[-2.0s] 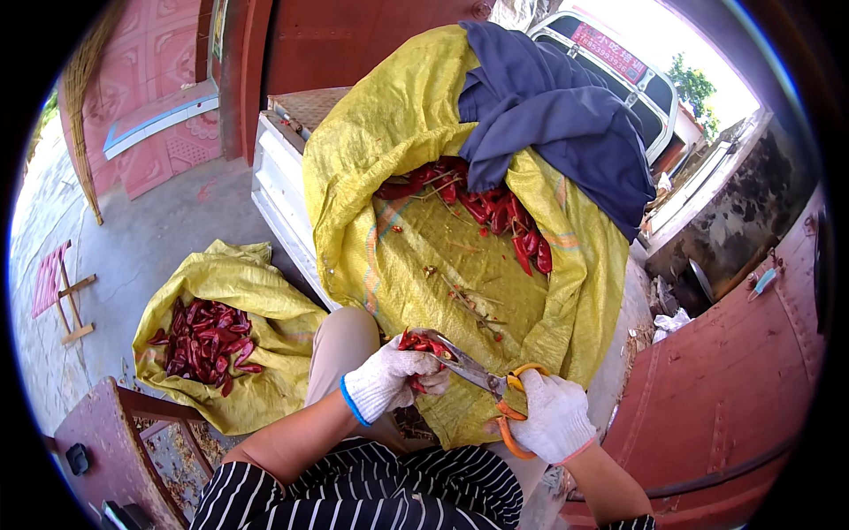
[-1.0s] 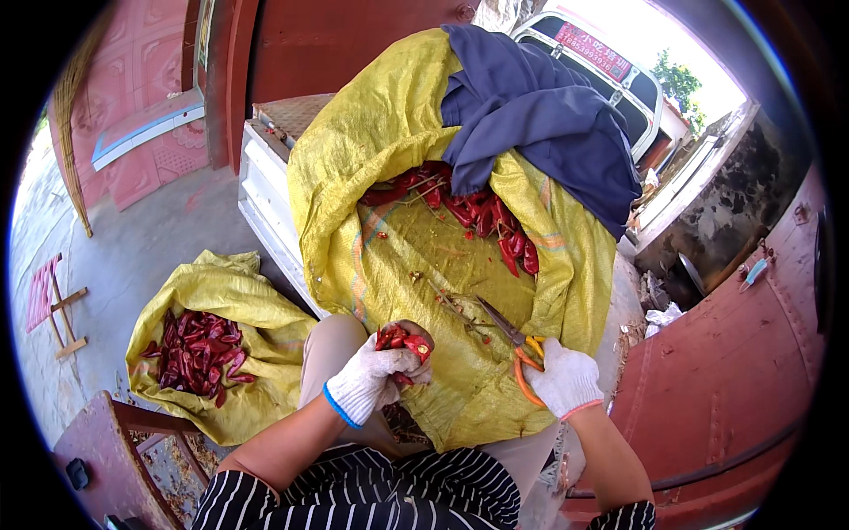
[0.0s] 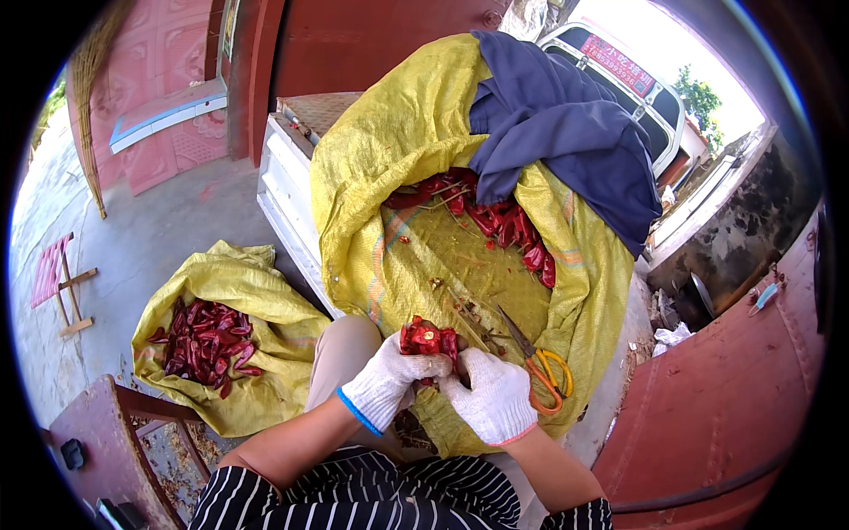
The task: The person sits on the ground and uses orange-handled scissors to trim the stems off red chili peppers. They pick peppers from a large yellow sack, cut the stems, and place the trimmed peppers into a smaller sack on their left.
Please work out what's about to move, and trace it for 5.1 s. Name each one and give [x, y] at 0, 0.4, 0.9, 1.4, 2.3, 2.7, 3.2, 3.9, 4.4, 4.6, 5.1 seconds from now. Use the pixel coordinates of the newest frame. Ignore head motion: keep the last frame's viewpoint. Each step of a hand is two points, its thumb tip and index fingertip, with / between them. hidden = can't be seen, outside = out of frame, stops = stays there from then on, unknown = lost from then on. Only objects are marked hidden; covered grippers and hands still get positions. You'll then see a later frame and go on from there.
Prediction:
bunch of red chili peppers: [427, 341] [420, 346] [427, 349] [407, 334] [214, 324] hidden hidden hidden hidden hidden hidden
bunch of red chili peppers: hidden hidden hidden hidden [523, 241] [443, 315] [413, 315] [401, 326] [425, 341] [421, 344] [431, 347]
left hand: [444, 367]/[443, 347] [441, 375]/[436, 346] [444, 370]/[447, 357] [426, 356]/[425, 343] [209, 318]/[213, 328] [323, 338]/[297, 271] [419, 337]/[422, 324] [427, 362]/[421, 319] [436, 360]/[438, 339] [440, 359]/[445, 347] [440, 365]/[445, 360]
right hand: [442, 379]/[464, 375] [446, 353]/[454, 339] [455, 344]/[450, 349] [465, 343]/[476, 352] [517, 241]/[517, 251] [452, 313]/[458, 326] [502, 249]/[516, 249] [490, 326]/[497, 346] [448, 355]/[454, 330] [444, 354]/[447, 339] [465, 336]/[467, 353]

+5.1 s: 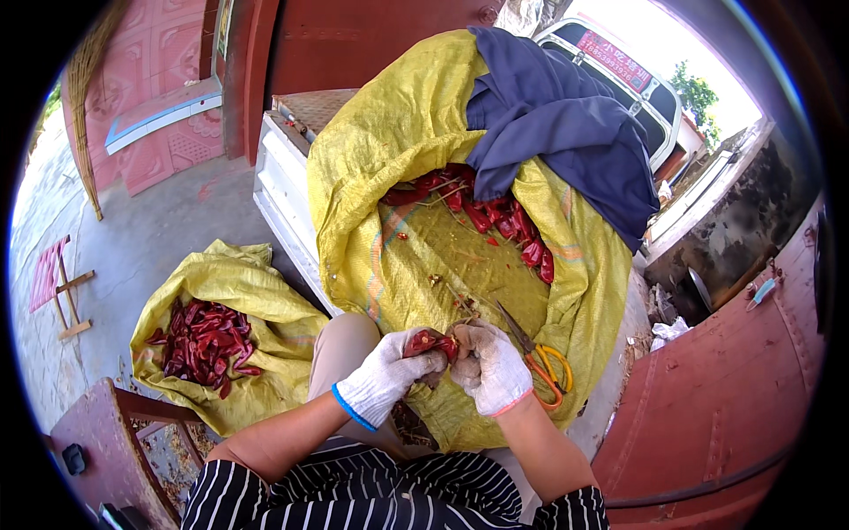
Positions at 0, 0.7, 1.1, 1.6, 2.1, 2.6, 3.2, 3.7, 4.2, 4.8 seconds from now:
bunch of red chili peppers: [431, 344] [417, 332] [410, 335] [404, 318] [426, 336] [418, 334] [427, 340] [425, 342] [425, 337] [415, 333]
left hand: [440, 362]/[445, 357] [429, 350]/[433, 349] [429, 356]/[431, 351] [425, 330]/[434, 319] [441, 350]/[455, 350] [431, 347]/[442, 349] [440, 356]/[443, 365] [438, 362]/[441, 363] [438, 356]/[442, 339] [427, 354]/[428, 355]
right hand: [465, 333]/[468, 349] [506, 299]/[512, 291] [523, 232]/[534, 227] [498, 304]/[500, 297] [430, 375]/[441, 361] [450, 345]/[450, 323] [468, 334]/[462, 348] [466, 339]/[463, 354] [464, 329]/[464, 339] [527, 274]/[521, 253]

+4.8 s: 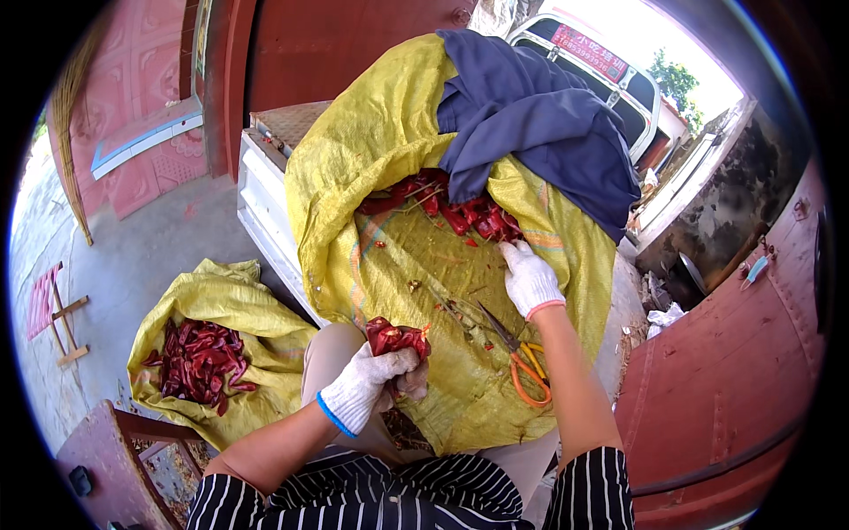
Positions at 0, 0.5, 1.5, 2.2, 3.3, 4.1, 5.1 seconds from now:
bunch of red chili peppers: [397, 339] [403, 340] [409, 343] [392, 343] [432, 382] [415, 354] [396, 345]
left hand: [410, 360]/[412, 360] [421, 366]/[432, 351] [436, 379]/[440, 365] [407, 365]/[410, 360] [439, 383]/[441, 363] [438, 391]/[438, 364] [418, 375]/[418, 359]
right hand: [512, 273]/[504, 252] [519, 267]/[512, 255] [427, 353]/[434, 341] [447, 340]/[441, 339] [465, 350]/[460, 350] [448, 371]/[448, 357] [517, 282]/[524, 275]

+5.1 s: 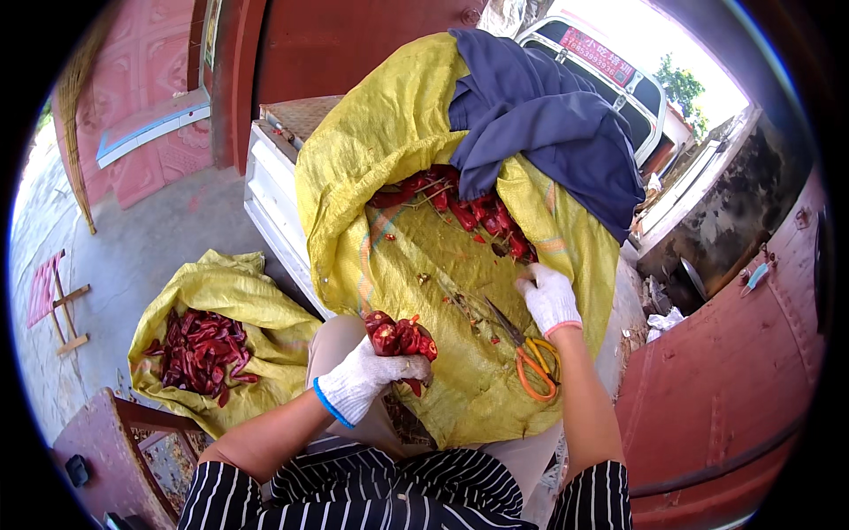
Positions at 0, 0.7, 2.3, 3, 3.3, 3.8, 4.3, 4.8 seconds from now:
bunch of red chili peppers: [401, 339] [447, 381] [421, 348] [421, 352] [420, 353] [291, 306] [202, 339] hidden
left hand: [422, 369]/[422, 354] [459, 399]/[452, 365] [445, 380]/[450, 342] [443, 385]/[445, 366] [443, 380]/[444, 364] [302, 326]/[301, 308] [212, 342]/[207, 339] [262, 328]/[250, 298]
right hand: [520, 279]/[527, 273] [500, 338]/[496, 333] [454, 380]/[454, 368] [454, 377]/[455, 367] [464, 359]/[463, 355] [493, 311]/[490, 304] [539, 274]/[541, 266] [499, 315]/[492, 302]

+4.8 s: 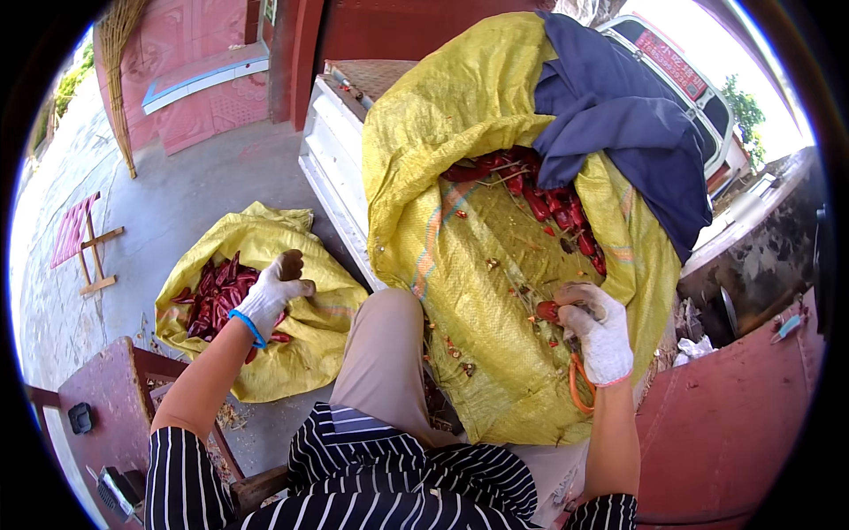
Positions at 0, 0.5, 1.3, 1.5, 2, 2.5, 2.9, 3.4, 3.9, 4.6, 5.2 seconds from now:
orange-handled scissors: [578, 382] [578, 382] [578, 382] [578, 382] [578, 382] [581, 353] [565, 407] [564, 404] [550, 396] [559, 391] [539, 389]
bunch of red chili peppers: [548, 311] [499, 344] [497, 354] [490, 354] [495, 370] [496, 359] [490, 353] [491, 349] [483, 330] [498, 352] [493, 365]
left hand: [307, 288]/[298, 254] [503, 367]/[502, 348] [496, 361]/[504, 369] [481, 362]/[493, 369] [490, 377]/[498, 373] [496, 360]/[499, 358] [487, 357]/[497, 353] [488, 354]/[497, 346] [482, 339]/[489, 330] [485, 352]/[496, 340] [485, 362]/[495, 359]
right hand: [566, 316]/[561, 301] [514, 354]/[513, 339] [538, 347]/[536, 336] [529, 367]/[531, 344] [514, 374]/[516, 357] [583, 376]/[594, 354] [550, 437]/[582, 409] [548, 435]/[583, 407] [530, 419]/[562, 410] [541, 419]/[571, 388] [527, 419]/[557, 395]

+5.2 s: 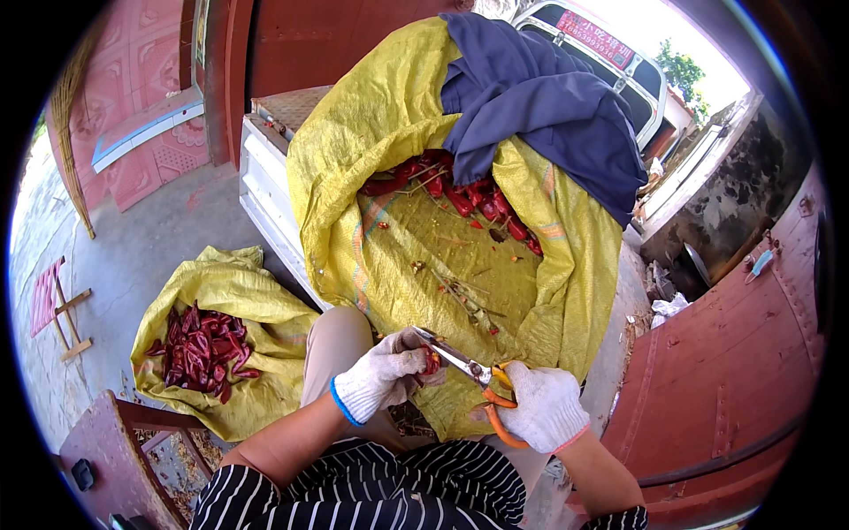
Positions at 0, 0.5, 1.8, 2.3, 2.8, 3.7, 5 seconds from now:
orange-handled scissors: [483, 376] [529, 328] stops
bunch of red chili peppers: [430, 360] [419, 345] [400, 313] [374, 293] [436, 347] [424, 359] [417, 342]
left hand: [420, 359]/[433, 355] [412, 362]/[419, 364] [423, 340]/[415, 315] [394, 303]/[390, 295] [438, 368]/[442, 324] [445, 382]/[448, 366] [433, 362]/[437, 356]
right hand: [484, 407]/[511, 379] [531, 345]/[557, 341] [503, 325]/[502, 319] [473, 343]/[473, 343] [439, 329]/[429, 333] [442, 351]/[438, 342] [488, 337]/[475, 320]

